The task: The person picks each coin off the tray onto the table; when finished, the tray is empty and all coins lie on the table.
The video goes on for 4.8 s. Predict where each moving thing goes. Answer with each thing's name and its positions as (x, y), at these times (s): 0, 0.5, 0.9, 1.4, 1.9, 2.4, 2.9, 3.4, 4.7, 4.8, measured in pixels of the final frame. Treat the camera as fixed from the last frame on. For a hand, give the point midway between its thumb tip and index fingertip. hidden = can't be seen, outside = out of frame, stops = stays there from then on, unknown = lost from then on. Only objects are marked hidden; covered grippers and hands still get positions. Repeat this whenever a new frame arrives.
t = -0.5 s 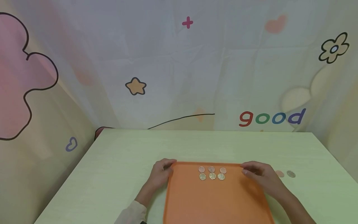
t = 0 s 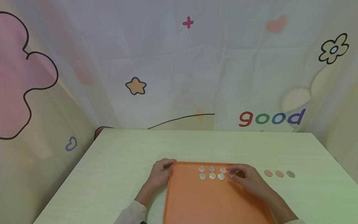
gold coin: (221, 176) (221, 176) (221, 176) (220, 177) (221, 177) (222, 177) (222, 177) (222, 178) (230, 170) (231, 169)
right hand: (225, 169) (221, 172) (219, 172) (219, 173) (218, 174) (219, 173) (218, 174) (218, 174) (226, 165) (227, 165)

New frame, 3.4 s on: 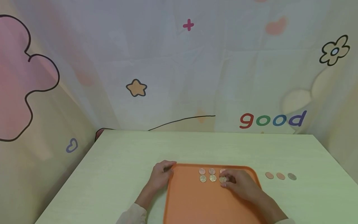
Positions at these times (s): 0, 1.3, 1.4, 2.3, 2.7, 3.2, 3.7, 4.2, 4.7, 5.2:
gold coin: (223, 180) (230, 172) (232, 171) (250, 173) (262, 176) (271, 181) (274, 184) stops
right hand: (219, 176) (226, 167) (228, 167) (246, 168) (257, 171) (266, 175) (268, 180) (267, 180) (267, 180) (269, 177)

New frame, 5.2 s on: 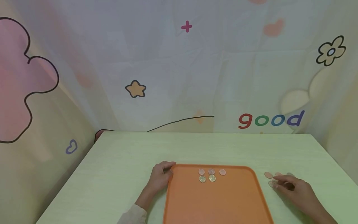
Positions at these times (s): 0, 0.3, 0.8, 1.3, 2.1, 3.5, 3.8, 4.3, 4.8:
right hand: (268, 177) (270, 176) (252, 171) (233, 168) (213, 174) (211, 175) stops

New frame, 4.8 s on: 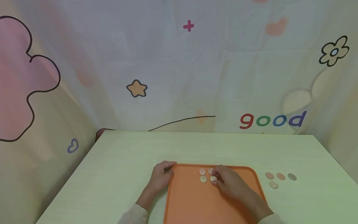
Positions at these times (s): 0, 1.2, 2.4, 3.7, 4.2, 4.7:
gold coin: (213, 179) (217, 180) (265, 174) (286, 185) stops
right hand: (212, 175) (213, 176) (259, 171) (280, 181) stops

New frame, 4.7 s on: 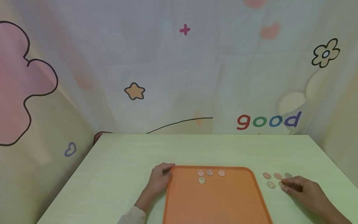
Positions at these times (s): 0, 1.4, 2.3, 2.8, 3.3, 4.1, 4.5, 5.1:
gold coin: (202, 180) (202, 180) (201, 180) (201, 180) (202, 181) (203, 183) (205, 186) (218, 179)
right hand: (277, 181) (213, 173) (201, 178) (200, 178) (201, 179) (202, 180) (203, 182) (215, 174)

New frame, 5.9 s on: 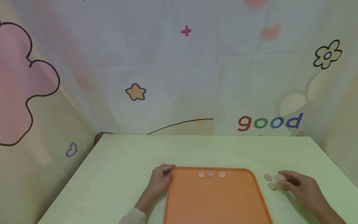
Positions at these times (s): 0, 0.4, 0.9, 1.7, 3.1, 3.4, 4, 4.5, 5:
gold coin: (280, 178) (293, 183) (295, 186) stops
right hand: (274, 173) (286, 176) (289, 181) (288, 179) (228, 169) (220, 169) (221, 171) stops

